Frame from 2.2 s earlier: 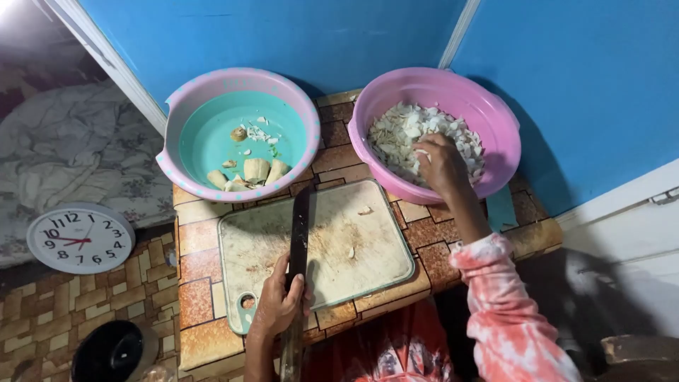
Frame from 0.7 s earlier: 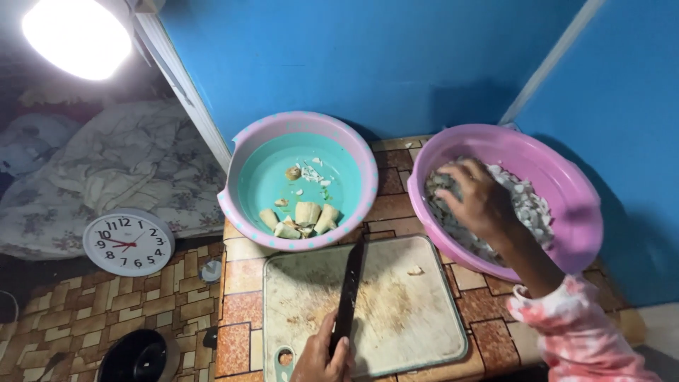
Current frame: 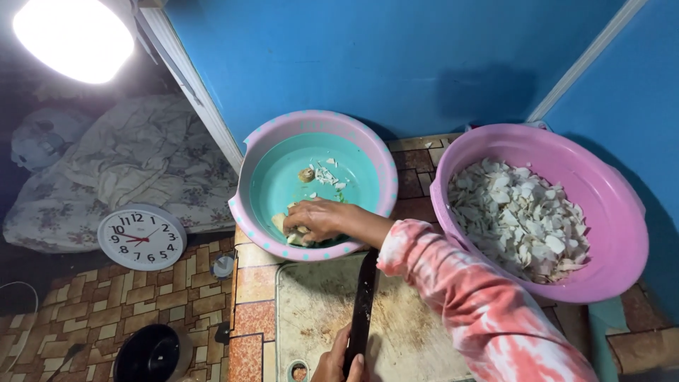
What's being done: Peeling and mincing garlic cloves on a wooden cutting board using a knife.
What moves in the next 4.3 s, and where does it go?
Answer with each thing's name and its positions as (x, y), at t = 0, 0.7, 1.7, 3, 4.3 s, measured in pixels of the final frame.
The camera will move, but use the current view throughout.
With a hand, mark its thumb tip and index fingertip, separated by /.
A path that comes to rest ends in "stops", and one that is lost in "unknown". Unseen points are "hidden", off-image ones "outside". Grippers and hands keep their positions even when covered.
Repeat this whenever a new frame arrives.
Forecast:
large dark-bladed knife: (361, 318) (361, 323) (380, 363) (384, 344) (398, 363)
peeled pale root chunk: (297, 229) (333, 222) (419, 316) (412, 319) (415, 314)
left hand: (361, 348)/(363, 320) (362, 356)/(368, 329) outside outside/(381, 380) outside
right hand: (304, 244)/(288, 235) (336, 234)/(330, 205) (408, 315)/(412, 303) (408, 315)/(408, 307) (411, 308)/(412, 308)

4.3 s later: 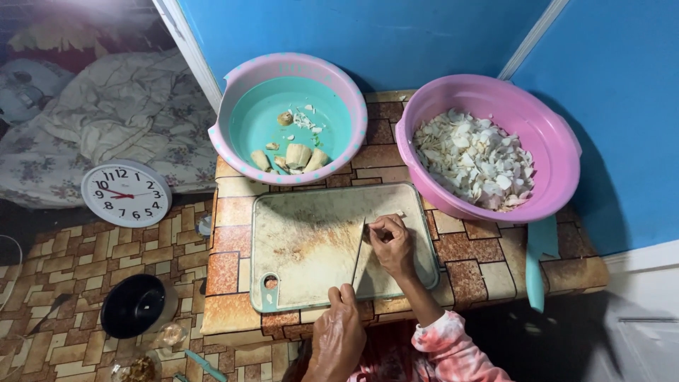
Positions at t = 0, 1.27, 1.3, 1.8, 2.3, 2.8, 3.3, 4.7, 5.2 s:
large dark-bladed knife: (355, 271) (359, 252) (357, 251) (354, 263) (356, 259) (357, 245) (354, 261) (353, 265) (355, 258)
left hand: (342, 311)/(350, 301) (348, 292)/(352, 277) (347, 290)/(352, 276) (346, 302)/(349, 297) (347, 300)/(348, 293) (343, 282)/(353, 270) (336, 305)/(347, 298) (334, 305)/(344, 306) (343, 299)/(346, 295)

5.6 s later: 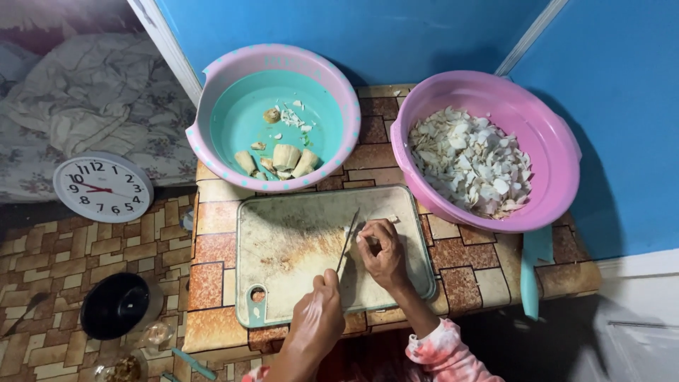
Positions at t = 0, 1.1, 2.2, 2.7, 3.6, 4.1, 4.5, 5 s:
large dark-bladed knife: (343, 257) (351, 278) (351, 277) (349, 273) (347, 264) (349, 273) (355, 254) (350, 271)
left hand: (320, 303)/(336, 296) (335, 323)/(344, 318) (332, 321)/(344, 319) (343, 316)/(343, 313) (329, 307)/(340, 298) (332, 312)/(342, 310) (338, 294)/(348, 287) (342, 316)/(342, 310)

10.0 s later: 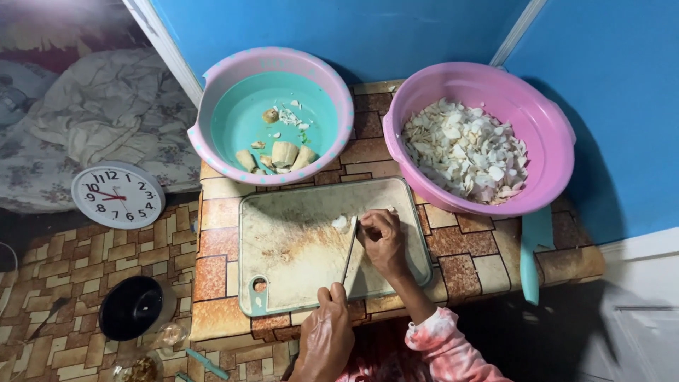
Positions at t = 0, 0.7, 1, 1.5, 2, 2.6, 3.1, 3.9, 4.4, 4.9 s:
large dark-bladed knife: (346, 265) (352, 239) (353, 235) (347, 253) (350, 247) (352, 234) (351, 248) (349, 241) (348, 259) (353, 236)
left hand: (332, 311)/(340, 305) (333, 283)/(348, 274) (347, 280)/(348, 265) (334, 295)/(341, 287) (336, 290)/(345, 281) (339, 272)/(345, 263) (339, 293)/(347, 283) (336, 287)/(343, 273) (335, 300)/(340, 296) (335, 279)/(346, 269)

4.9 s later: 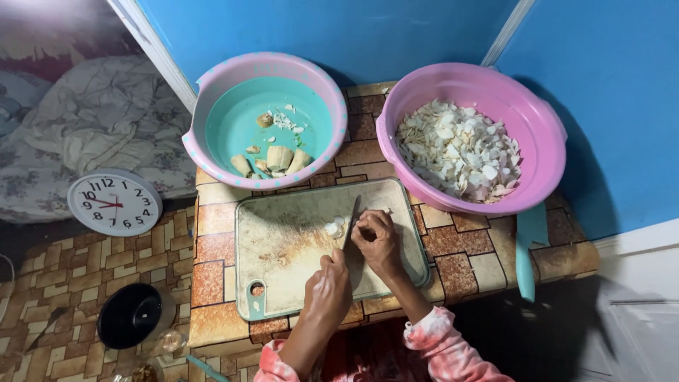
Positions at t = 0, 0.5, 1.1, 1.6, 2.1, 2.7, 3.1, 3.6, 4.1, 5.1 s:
large dark-bladed knife: (348, 237) (343, 258) (350, 233) (344, 252) (348, 239) (337, 245) (339, 246) (343, 268) (348, 249) (346, 262)
left hand: (331, 280)/(341, 270) (327, 301)/(337, 294) (335, 277)/(345, 258) (330, 294)/(341, 286) (333, 282)/(345, 270) (328, 287)/(333, 269) (330, 290)/(334, 275) (329, 310)/(338, 304) (340, 293)/(343, 278) (333, 304)/(341, 299)

